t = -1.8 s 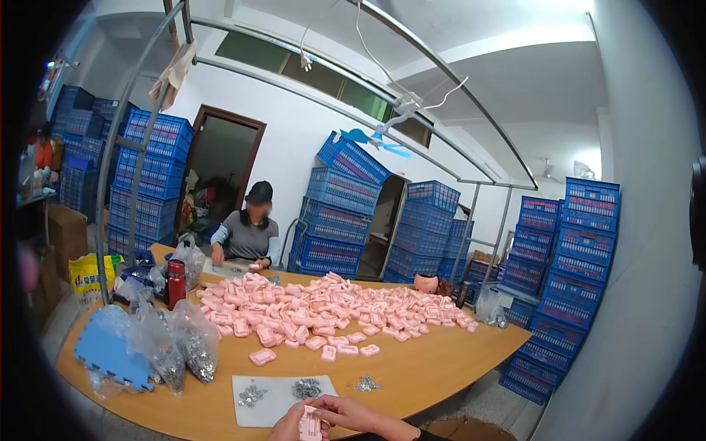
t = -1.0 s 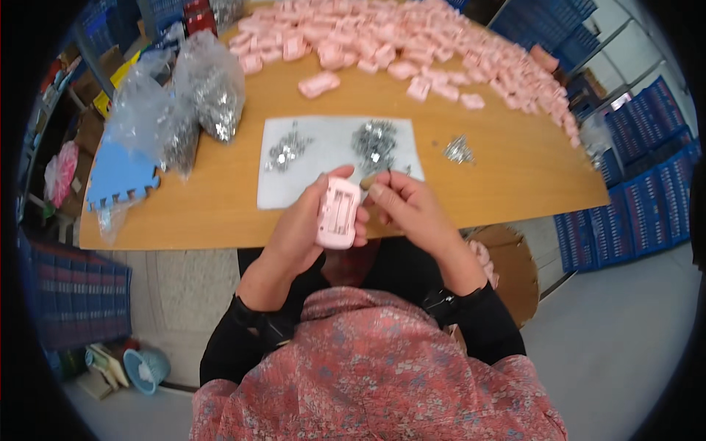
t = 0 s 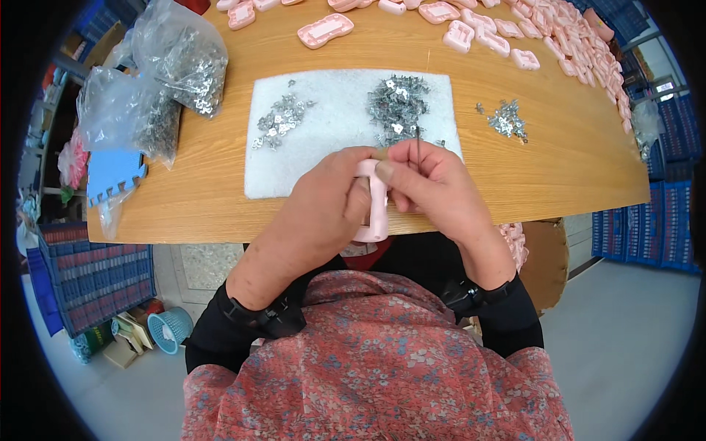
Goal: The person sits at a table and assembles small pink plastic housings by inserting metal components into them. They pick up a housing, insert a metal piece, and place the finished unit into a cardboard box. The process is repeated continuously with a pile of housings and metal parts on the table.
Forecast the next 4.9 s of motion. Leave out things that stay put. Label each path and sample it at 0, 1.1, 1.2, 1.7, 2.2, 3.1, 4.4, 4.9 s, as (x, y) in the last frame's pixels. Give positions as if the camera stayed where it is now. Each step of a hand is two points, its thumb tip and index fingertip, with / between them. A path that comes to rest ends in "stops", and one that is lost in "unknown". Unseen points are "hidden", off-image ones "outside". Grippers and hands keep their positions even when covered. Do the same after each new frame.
pink plastic housing: (371, 202) (335, 192) (359, 197) (530, 265) hidden hidden hidden hidden
pink plastic housing: (325, 30) (325, 30) (325, 30) (331, 26) (332, 11) (386, 152) (357, 134) (377, 190)
thin metal tool: (418, 147) (417, 166) (434, 168) hidden hidden (461, 134) (441, 156) (456, 186)
small metal spring contact: hidden hidden hidden hidden hidden (435, 157) (405, 182) (418, 205)
left hand: (365, 179)/(371, 156) (341, 159)/(383, 169) (371, 164)/(415, 171) (330, 24)/(316, 15) (353, 22)/(346, 7) (416, 161)/(412, 118) (312, 100)/(365, 78) (379, 137)/(414, 146)
right hand: (381, 167)/(381, 166) (383, 184)/(374, 160) (394, 189)/(380, 165) (540, 267)/(538, 265) (537, 178)/(539, 173) (446, 148)/(453, 155) (415, 185)/(413, 184) (431, 209)/(425, 200)

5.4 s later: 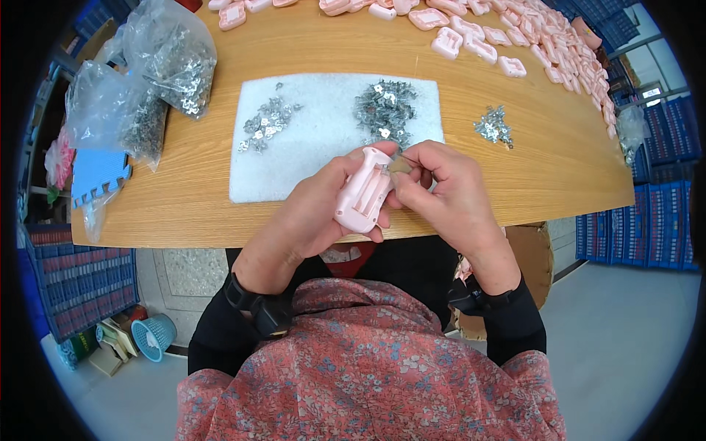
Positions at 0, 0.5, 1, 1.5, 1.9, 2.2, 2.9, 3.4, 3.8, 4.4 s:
pink plastic housing: (364, 191) (367, 191) (373, 196) (371, 201) (380, 205) (388, 208) (342, 182) (386, 167) (350, 236) (282, 207)
thin metal tool: (433, 181) (423, 173) (425, 160) (424, 161) (423, 162) (428, 162) (414, 204) (426, 207) (437, 210) (304, 105)
left hand: (356, 152)/(393, 150) (359, 159)/(389, 155) (361, 156)/(389, 157) (363, 159)/(391, 152) (373, 182)/(387, 158) (378, 183)/(393, 162) (351, 148)/(383, 157) (352, 154)/(365, 133) (368, 208)/(389, 210) (255, 164)/(312, 165)
right hand: (399, 181)/(404, 169) (399, 179)/(406, 175) (401, 175)/(412, 166) (390, 174)/(395, 177) (397, 181)/(398, 179) (406, 179)/(405, 181) (385, 197)/(381, 178) (393, 209)/(405, 178) (396, 219)/(397, 191) (308, 109)/(313, 104)

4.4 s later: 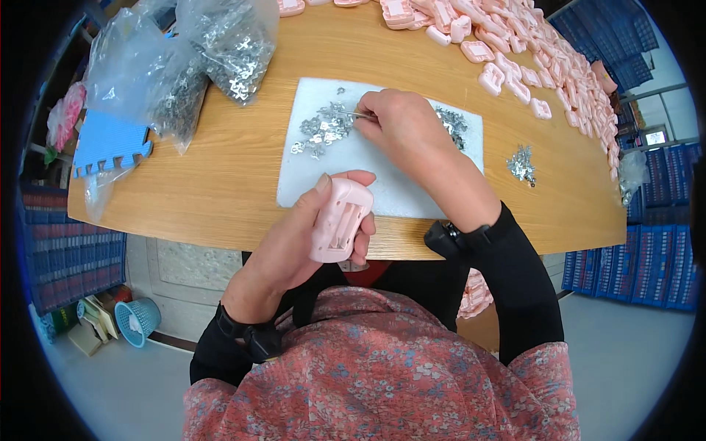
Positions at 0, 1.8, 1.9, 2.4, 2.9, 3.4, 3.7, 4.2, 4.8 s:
pink plastic housing: (341, 219) (367, 209) (366, 209) (370, 211) (389, 228) (357, 220) (363, 227) (364, 217) (342, 185)
thin metal tool: (363, 116) (408, 208) (413, 209) (421, 191) (442, 186) (439, 198) (432, 191) (453, 196) (473, 202)
small metal contact plate: hidden (394, 209) (396, 211) (384, 188) hidden hidden hidden hidden hidden
left hand: (320, 171)/(373, 181) (347, 164)/(388, 171) (347, 164)/(388, 171) (353, 165)/(391, 169) (391, 211)/(395, 179) (359, 189)/(397, 194) (370, 197)/(406, 204) (370, 188)/(402, 186) (335, 158)/(352, 132)
right hand: (368, 121)/(371, 117) (406, 207)/(401, 190) (408, 206)/(404, 189) (402, 196)/(403, 180) (411, 198)/(405, 187) (404, 210)/(399, 185) (398, 209)/(397, 199) (457, 201)/(452, 189) (459, 198)/(463, 190)

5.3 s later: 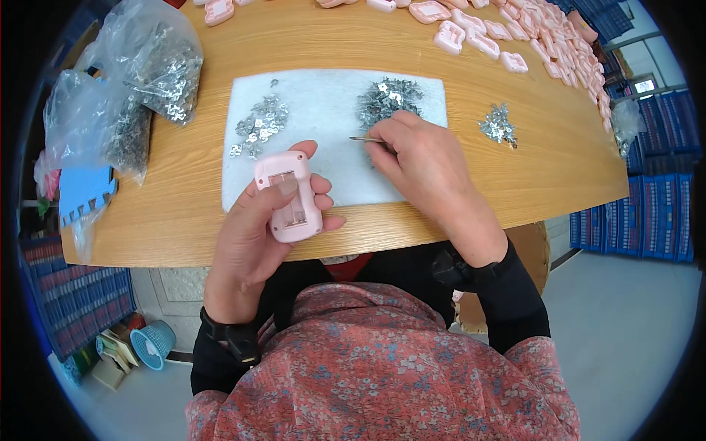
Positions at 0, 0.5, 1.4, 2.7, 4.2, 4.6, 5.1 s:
pink plastic housing: (288, 196) (328, 177) (333, 184) (349, 211) (329, 216) (328, 215) (350, 239)
thin metal tool: (367, 139) (405, 165) (406, 135) (393, 160) (410, 178) (420, 167) (424, 185)
small metal contact plate: hidden (364, 168) (373, 163) (361, 183) hidden hidden hidden
left hand: (286, 179)/(307, 148) (350, 161)/(360, 142) (359, 166)/(359, 143) (340, 169)/(368, 155) (341, 186)/(373, 187) (328, 182)/(368, 188) (354, 193)/(398, 227)
right hand: (379, 146)/(382, 143) (380, 172)/(384, 160) (380, 161)/(379, 164) (368, 180)/(369, 180) (366, 196)/(371, 184) (375, 190)/(372, 176) (389, 202)/(371, 206)

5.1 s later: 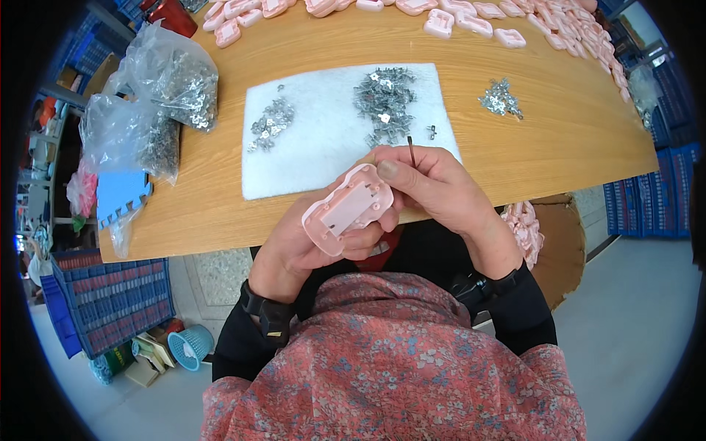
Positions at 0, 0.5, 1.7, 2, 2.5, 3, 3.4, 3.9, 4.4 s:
pink plastic housing: (347, 208) (485, 227) (538, 250) hidden hidden hidden hidden hidden hidden
pink plastic housing: (510, 37) (510, 37) (510, 37) (510, 37) (510, 37) (510, 37) (510, 37) (470, 38) (531, 23)
thin metal tool: (411, 152) (546, 202) hidden hidden hidden hidden hidden (483, 23) hidden
bunch of pink plastic housings: hidden hidden outside outside outside (374, 5) (371, 12) (359, 11) (331, 28)
left hand: (349, 167)/(394, 196) (420, 209)/(438, 199) (464, 218)/(461, 190) (395, 33)/(384, 18) outside outside (351, 16)/outside (362, 26)/outside (314, 53)/(313, 29)
right hand: (377, 169)/(366, 177) (512, 203)/(499, 202) (556, 246)/(553, 242) (565, 224)/(562, 221) (502, 20)/(508, 8) outside (485, 10)/outside (473, 37)/(483, 30) (539, 22)/(540, 23)

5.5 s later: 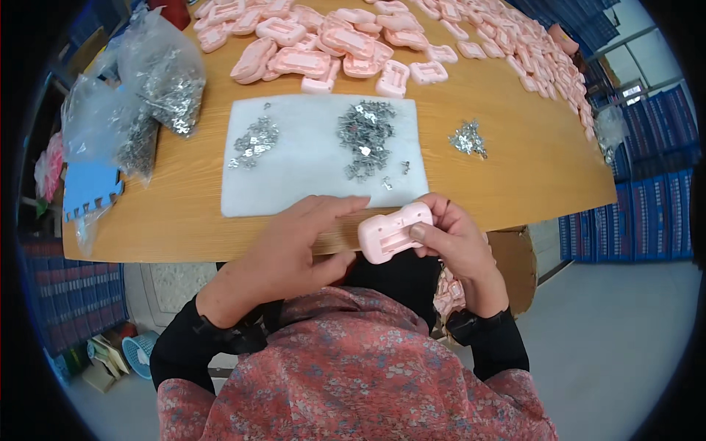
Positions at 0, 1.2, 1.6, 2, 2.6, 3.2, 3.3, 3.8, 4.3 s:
pink plastic housing: (395, 232) (307, 193) (319, 202) (328, 214) (337, 220) (354, 228) (356, 231) (327, 202) (345, 188)
thin metal tool: hidden hidden (405, 192) hidden hidden (395, 178) (392, 181) (394, 196) hidden
small metal spring contact: hidden (422, 157) (358, 179) (335, 190) (344, 197) hidden hidden hidden hidden
left hand: (350, 258)/(364, 209) (263, 138)/(345, 150) (289, 144)/(359, 166) (310, 160)/(356, 196) (322, 162)/(363, 198) (338, 196)/(355, 191) (342, 209)/(359, 188) (329, 180)/(353, 178) (339, 178)/(345, 161)
right hand: (409, 227)/(406, 217) (424, 165)/(425, 166) (370, 188)/(370, 178) (352, 193)/(356, 187) (353, 197)/(345, 183) (363, 198)/(362, 195) (364, 201)/(364, 197) (371, 195)/(362, 187) (345, 228)/(352, 200)

